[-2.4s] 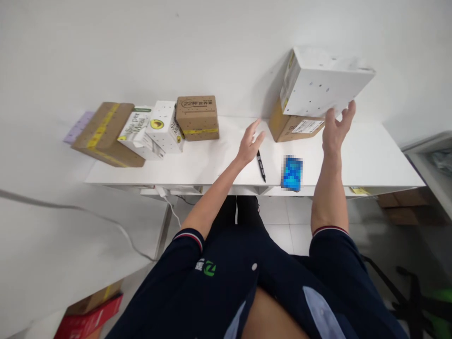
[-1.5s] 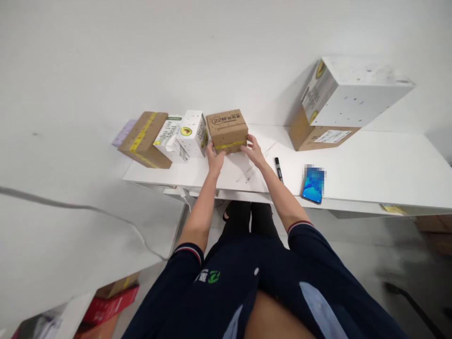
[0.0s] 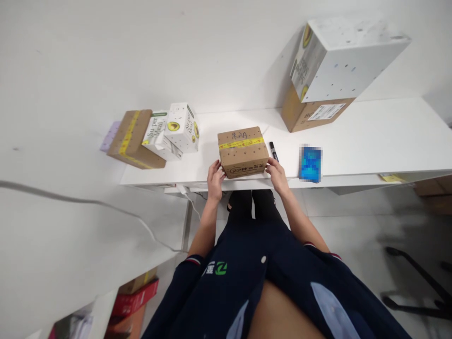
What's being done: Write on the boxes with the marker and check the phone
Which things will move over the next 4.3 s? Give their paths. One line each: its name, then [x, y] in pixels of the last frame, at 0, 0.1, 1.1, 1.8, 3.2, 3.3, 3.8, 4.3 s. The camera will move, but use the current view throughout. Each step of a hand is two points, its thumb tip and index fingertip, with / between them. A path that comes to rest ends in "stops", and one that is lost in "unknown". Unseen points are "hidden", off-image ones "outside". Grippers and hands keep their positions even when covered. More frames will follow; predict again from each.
black marker: [274, 153] [274, 153] [274, 153] [273, 156] [269, 149] [267, 150] [267, 151] [288, 139]
left hand: [221, 168]/[219, 160] [216, 162]/[217, 156] [230, 175]/[220, 163] [237, 175]/[224, 161] [246, 169]/[242, 162] stops
right hand: [267, 165]/[262, 159] [271, 159]/[265, 155] [260, 168]/[261, 159] [274, 161]/[281, 158] [251, 154]/[251, 154] [250, 154]/[250, 154] [250, 155]/[250, 155] [275, 147]/[276, 155]

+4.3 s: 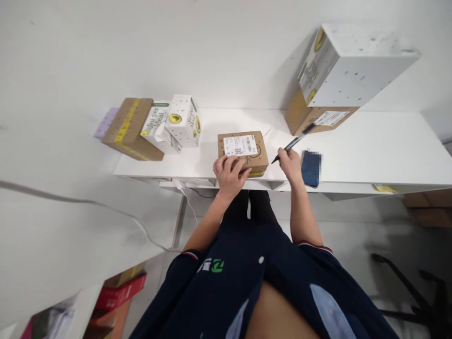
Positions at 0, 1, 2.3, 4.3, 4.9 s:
small brown cardboard box with yellow tape: [242, 153] [242, 152] [243, 153] [230, 147] [243, 153]
black marker: [293, 143] [268, 172] stops
smartphone: [311, 169] [310, 168] [299, 188] [254, 170] [280, 169]
right hand: [278, 149]/[278, 158] [324, 180]/[317, 184] [309, 187]/[289, 183] [265, 161]/[245, 162] unknown

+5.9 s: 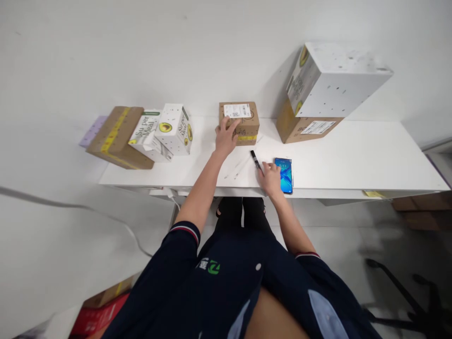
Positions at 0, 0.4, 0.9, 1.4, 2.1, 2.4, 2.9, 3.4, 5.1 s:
small brown cardboard box with yellow tape: [239, 122] [268, 115] stops
black marker: [257, 163] [255, 160] [254, 160] [253, 163] [254, 163] [253, 162] [256, 159] [255, 155] [255, 96]
small white Super Meal carton: [174, 129] [174, 129] [174, 129] [186, 123] [218, 154] [219, 153] [219, 153] [216, 149] [228, 137]
left hand: [241, 134]/[239, 121] [266, 128]/[270, 112] [200, 129]/[178, 114] [197, 139]/[188, 130] [217, 174]/[192, 157] [218, 178]/[199, 164] [220, 177]/[200, 164] [215, 166]/[199, 149] [218, 150]/[214, 152]
right hand: [260, 169]/[262, 163] [258, 169]/[255, 163] [257, 169]/[256, 163] [257, 169]/[257, 164] [257, 169]/[259, 163] [256, 169]/[257, 168] [260, 166]/[259, 166] [259, 169]/[261, 169] [258, 121]/[259, 129]

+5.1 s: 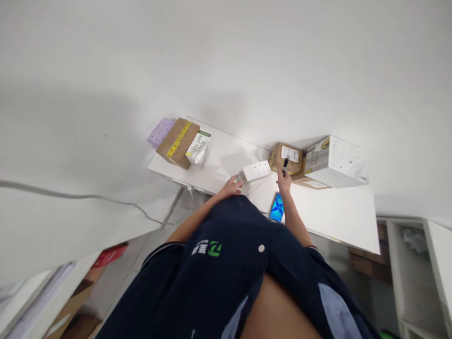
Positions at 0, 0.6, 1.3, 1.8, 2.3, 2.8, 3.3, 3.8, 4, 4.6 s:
black marker: [285, 168] [268, 174] [257, 181] [258, 177] [248, 172] [257, 175] [258, 174] [254, 181] [253, 181] [269, 170]
small white Super Meal carton: [254, 172] [247, 175] [236, 181] [238, 180] [235, 179] [235, 177] [231, 176] [234, 173] [235, 175] [230, 174]
left hand: [245, 181]/[239, 176] [233, 167]/[236, 176] [224, 173]/[222, 170] [224, 172]/[225, 176] [226, 192]/[225, 173] [229, 185]/[229, 167] [222, 186]/[214, 170] [234, 182]/[227, 164] [237, 182]/[233, 166] [227, 183]/[219, 163]
right hand: [278, 171]/[277, 173] [260, 176]/[262, 176] [251, 175]/[253, 181] [253, 171]/[252, 178] [245, 175]/[246, 172] [251, 175]/[249, 178] [251, 175]/[251, 174] [248, 179]/[248, 179] [247, 179]/[247, 180] [267, 162]/[255, 167]

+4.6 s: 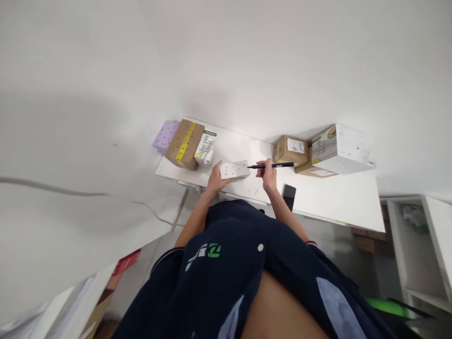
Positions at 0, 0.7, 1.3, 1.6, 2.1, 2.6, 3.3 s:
black marker: [271, 166] [257, 166] [254, 169] [254, 169] [253, 169] [253, 168] [257, 181]
left hand: [231, 180]/[222, 161] [237, 175]/[240, 169] stops
right hand: [269, 158]/[258, 164] [245, 163]/[246, 163] [242, 165]/[242, 166] [242, 165]/[242, 166] [242, 165]/[242, 166] [242, 165]/[242, 166] [253, 186]/[257, 189]

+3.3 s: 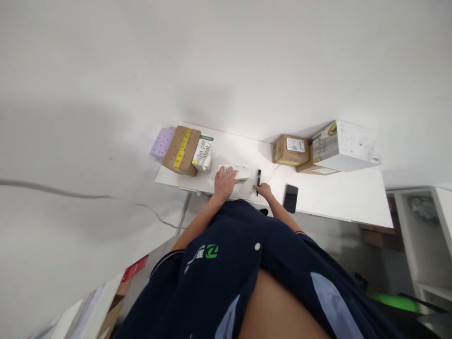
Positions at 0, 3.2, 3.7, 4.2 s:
smartphone: [290, 198] [244, 182] [266, 186] hidden
right hand: [254, 186]/[258, 189] [252, 174]/[236, 178] [276, 179]/[263, 182] unknown

